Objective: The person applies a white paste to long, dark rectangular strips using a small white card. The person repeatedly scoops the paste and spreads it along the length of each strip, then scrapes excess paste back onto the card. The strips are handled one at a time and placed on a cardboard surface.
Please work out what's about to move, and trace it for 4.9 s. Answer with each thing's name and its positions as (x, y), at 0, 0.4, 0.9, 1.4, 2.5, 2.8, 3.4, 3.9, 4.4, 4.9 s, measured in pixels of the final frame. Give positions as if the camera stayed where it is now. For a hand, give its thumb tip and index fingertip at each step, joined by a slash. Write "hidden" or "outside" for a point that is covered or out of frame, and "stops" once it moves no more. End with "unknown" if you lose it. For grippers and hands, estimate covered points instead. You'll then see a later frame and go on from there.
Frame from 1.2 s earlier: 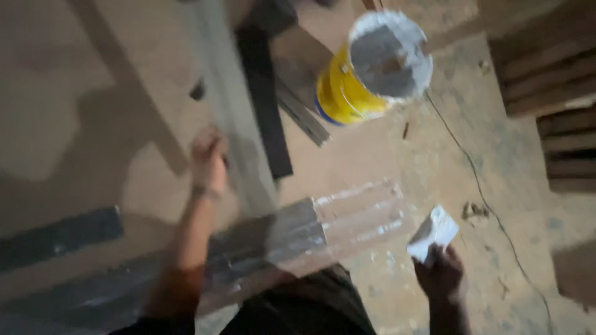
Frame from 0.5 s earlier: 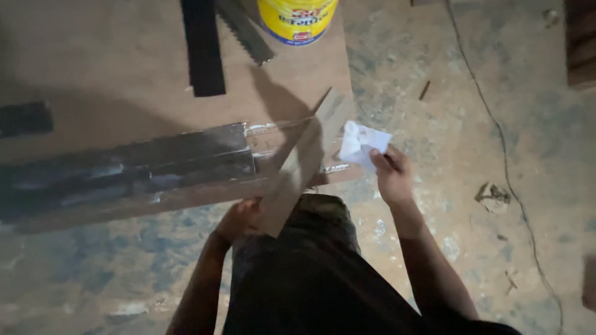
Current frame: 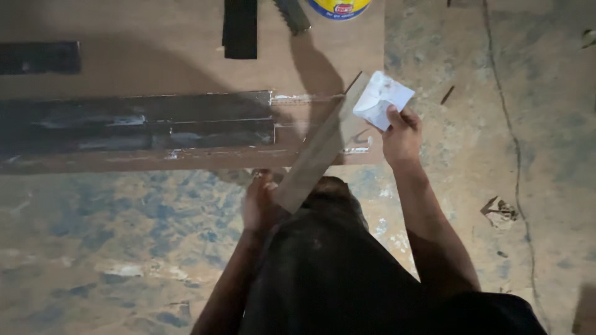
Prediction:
small white card: (383, 100) (372, 80) (355, 82) (352, 84) (361, 90) (360, 90) (360, 91) (361, 90) (497, 90) (513, 185)
long strip with dark face and grey-brown back: (329, 141) (319, 140) (321, 151) (316, 158) (323, 142) (323, 143) (324, 141) (326, 139) (359, 129) (482, 152)
left hand: (272, 185)/(272, 176) (352, 155)/(345, 122) (287, 222)/(278, 202) (275, 201)/(277, 200) (300, 173)/(281, 168) (298, 175)/(281, 170) (303, 189)/(303, 170) (299, 187)/(301, 177) (298, 178)/(303, 168) (361, 193)/(361, 186)
right hand: (391, 107)/(385, 97) (382, 90)/(376, 85) (364, 89)/(358, 82) (363, 89)/(356, 82) (369, 94)/(362, 88) (369, 94)/(361, 89) (369, 96)/(362, 90) (370, 95)/(361, 92) (511, 105)/(491, 90) (513, 196)/(513, 185)

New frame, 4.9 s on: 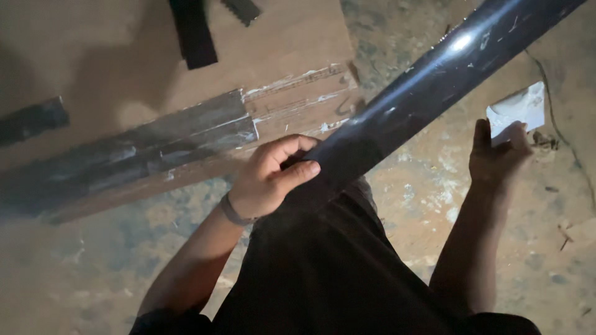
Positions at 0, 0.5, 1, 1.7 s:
small white card: (516, 112) (522, 123) (517, 112) (381, 89)
long strip with dark face and grey-brown back: (433, 88) (422, 105) (363, 85) (299, 110)
left hand: (319, 169)/(321, 160) (327, 180)/(334, 148) (283, 170)/(289, 142) (259, 187)/(257, 188)
right hand: (518, 124)/(517, 111) (527, 135)/(520, 128) (520, 126)/(520, 114) (392, 103)/(387, 90)

